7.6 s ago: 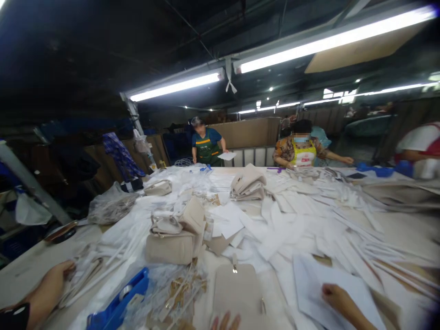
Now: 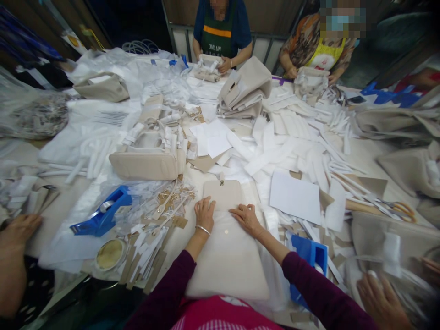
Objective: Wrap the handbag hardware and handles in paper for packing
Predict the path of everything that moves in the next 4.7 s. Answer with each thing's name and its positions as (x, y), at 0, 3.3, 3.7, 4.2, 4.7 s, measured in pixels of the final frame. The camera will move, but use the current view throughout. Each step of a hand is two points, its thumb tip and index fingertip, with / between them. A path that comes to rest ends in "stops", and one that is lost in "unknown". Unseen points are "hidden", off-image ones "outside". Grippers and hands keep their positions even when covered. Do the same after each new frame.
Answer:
beige flap handbag with gold clasp: (227, 247) (212, 230) (219, 286) stops
left hand: (210, 213)/(217, 205) (223, 235)/(224, 220) (221, 232)/(221, 221) (216, 229)/(214, 229) (220, 237)/(213, 220)
right hand: (234, 214)/(230, 211) (217, 227)/(220, 222) (220, 235)/(230, 236) (228, 247)/(226, 247) (226, 240)/(228, 238)

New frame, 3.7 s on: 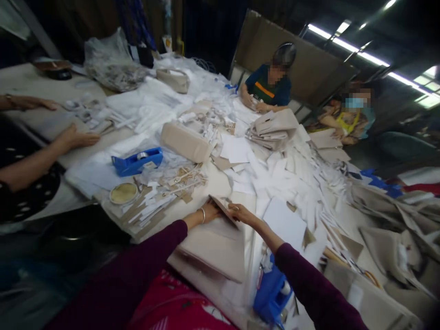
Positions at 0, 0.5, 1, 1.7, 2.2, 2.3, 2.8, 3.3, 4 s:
beige flap handbag with gold clasp: (217, 240) (218, 244) (218, 244) (218, 245) (216, 247) (215, 246) (215, 249) (217, 250) (216, 246)
left hand: (220, 215)/(222, 209) (217, 211)/(214, 212) (218, 220)/(216, 205) (213, 222)/(209, 196) (212, 225)/(209, 197) (212, 226)/(209, 198) stops
right hand: (228, 209)/(233, 215) (224, 226)/(222, 226) (225, 221)/(226, 221) (220, 224)/(226, 223) (221, 226)/(228, 226) (221, 227)/(227, 227) (221, 227)/(227, 228) (222, 229)/(225, 230) (218, 227)/(218, 228)

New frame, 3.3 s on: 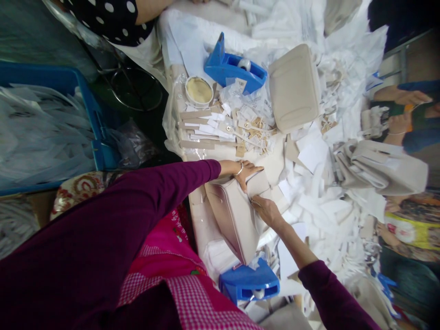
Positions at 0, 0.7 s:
right hand: (254, 204)/(256, 208) (250, 199)/(246, 199)

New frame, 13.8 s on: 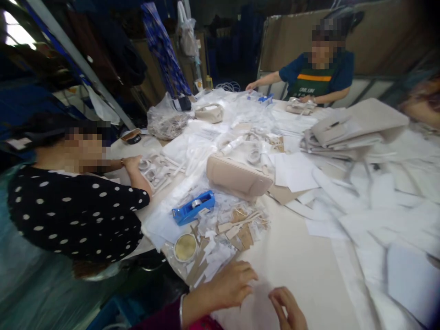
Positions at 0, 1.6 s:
left hand: (256, 293)/(262, 286) (223, 255)/(231, 240)

